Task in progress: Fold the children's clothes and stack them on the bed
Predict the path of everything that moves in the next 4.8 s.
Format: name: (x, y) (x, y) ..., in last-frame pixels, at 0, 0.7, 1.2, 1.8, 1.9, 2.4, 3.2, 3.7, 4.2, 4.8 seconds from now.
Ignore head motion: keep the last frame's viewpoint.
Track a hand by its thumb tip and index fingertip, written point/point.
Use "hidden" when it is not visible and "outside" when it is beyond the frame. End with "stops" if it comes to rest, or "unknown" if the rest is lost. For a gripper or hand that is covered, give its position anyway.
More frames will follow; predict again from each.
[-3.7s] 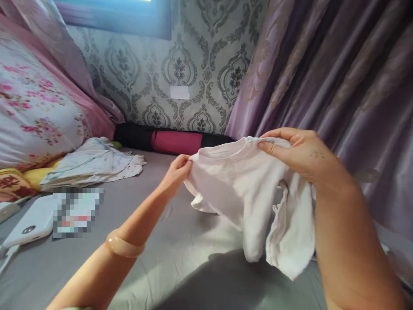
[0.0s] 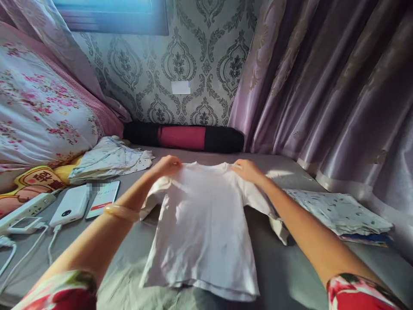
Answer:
white long-sleeved child's shirt: (203, 222) (205, 205) (204, 198) (207, 194) (207, 194) (209, 193) (205, 190) (203, 188) (201, 188) (205, 194)
left hand: (182, 166)/(181, 169) (188, 166)/(188, 167) (190, 163)/(190, 161) (204, 171)/(202, 166) (204, 171)/(202, 166) (210, 170)/(210, 166) (238, 178)/(233, 171) (244, 185)/(233, 171) (240, 186)/(232, 171) (222, 174)/(217, 167)
right hand: (232, 167)/(233, 169) (227, 172)/(227, 172) (224, 165)/(224, 163) (234, 166)/(231, 167) (246, 176)/(246, 180) (260, 179)/(259, 180) (275, 179)/(275, 176) (269, 178)/(266, 177) (243, 178)/(246, 177) (251, 181)/(256, 178)

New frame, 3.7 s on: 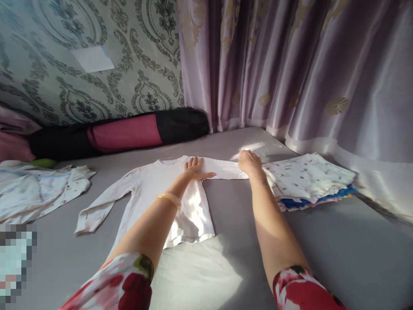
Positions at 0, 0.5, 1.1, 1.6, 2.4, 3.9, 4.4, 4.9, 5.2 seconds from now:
white long-sleeved child's shirt: (168, 194) (166, 193) (175, 197) (165, 199) (162, 201) (169, 197) (166, 199) (170, 197) (165, 199)
left hand: (215, 174)/(202, 159) (212, 175)/(201, 159) (184, 170)/(179, 162) (97, 193)/(99, 192) (76, 214)/(81, 209) (91, 194)/(91, 195) (132, 208)/(122, 211) unknown
right hand: (240, 159)/(237, 157) (212, 166)/(217, 162) (222, 166)/(228, 160) (181, 167)/(186, 158) (179, 164)/(183, 155) (117, 181)/(129, 172) (207, 179)/(200, 178) (206, 177)/(204, 180) (207, 182)/(208, 185)

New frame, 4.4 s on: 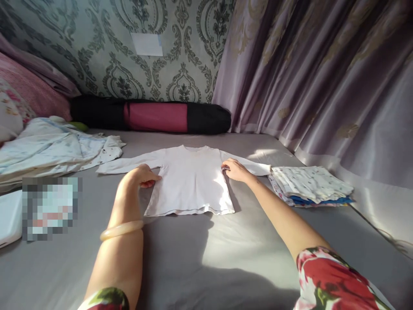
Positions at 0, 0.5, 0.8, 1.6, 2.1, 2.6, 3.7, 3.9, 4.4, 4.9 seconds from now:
right hand: (227, 169)/(221, 168) (227, 167)/(224, 169) (229, 170)/(228, 174) (227, 198)/(234, 203) (203, 192)/(202, 179) (227, 181)/(222, 183) (258, 164)/(255, 161) (244, 153)/(241, 151) (229, 141)/(218, 142) (226, 150)/(223, 149)

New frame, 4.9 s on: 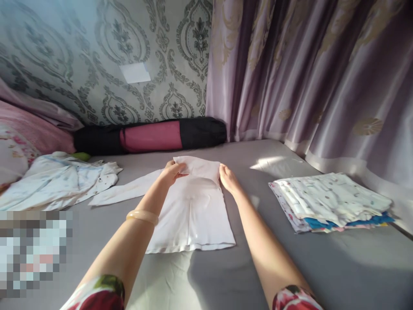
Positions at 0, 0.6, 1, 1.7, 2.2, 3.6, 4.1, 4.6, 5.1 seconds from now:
white long-sleeved child's shirt: (192, 203) (192, 203) (188, 205) (189, 205) (188, 204) (182, 201) (178, 205) (186, 205) (185, 204)
left hand: (187, 165)/(186, 162) (174, 177)/(171, 166) (175, 181)/(177, 175) (177, 180)/(177, 175) (125, 183)/(121, 184) (92, 176)/(93, 172) (120, 160)/(125, 158) (165, 160)/(167, 163) (160, 163)/(165, 163)
right hand: (221, 166)/(219, 164) (211, 180)/(210, 172) (180, 179)/(181, 172) (204, 174)/(210, 167) (194, 171)/(199, 164) (142, 185)/(147, 176) (157, 172)/(155, 165) (190, 168)/(182, 173) (189, 173)/(186, 169)

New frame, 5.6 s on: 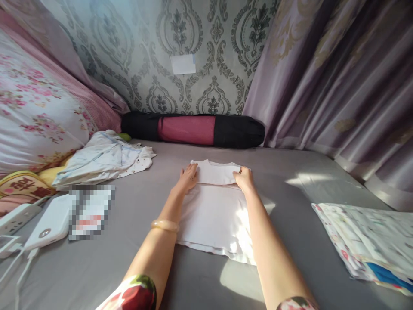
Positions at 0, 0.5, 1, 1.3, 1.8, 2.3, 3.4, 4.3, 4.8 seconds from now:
white long-sleeved child's shirt: (214, 204) (212, 205) (213, 203) (214, 203) (215, 204) (213, 204) (215, 206) (218, 182) (220, 178)
left hand: (198, 172)/(200, 167) (210, 177)/(213, 169) (206, 171)/(202, 164) (205, 172)/(201, 167) (207, 186)/(205, 174) (207, 217)/(209, 199) (176, 219)/(177, 219) (187, 165)/(189, 164) (192, 161)/(193, 160)
right hand: (234, 173)/(234, 170) (215, 177)/(213, 169) (229, 172)/(233, 166) (232, 172)/(235, 167) (227, 187)/(228, 176) (220, 215)/(218, 199) (251, 260)/(237, 236) (253, 175)/(251, 178) (249, 168)/(249, 168)

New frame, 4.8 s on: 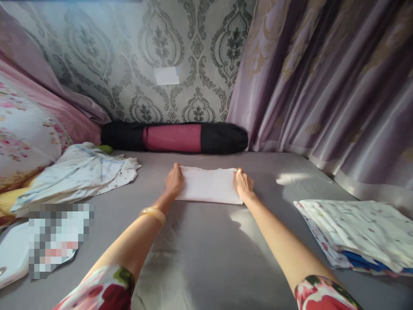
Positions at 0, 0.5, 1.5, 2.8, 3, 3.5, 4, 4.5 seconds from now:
left hand: (180, 170)/(181, 168) (176, 172)/(173, 170) (193, 178)/(186, 173) (193, 178)/(188, 172) (200, 180)/(196, 173) (203, 181)/(199, 175) (199, 178)/(201, 173) (177, 173)/(182, 168)
right hand: (236, 172)/(236, 172) (237, 174)/(238, 178) (211, 181)/(215, 173) (218, 179)/(221, 172) (214, 179)/(216, 172) (213, 180)/(214, 173) (210, 181)/(211, 174) (195, 180)/(199, 172)

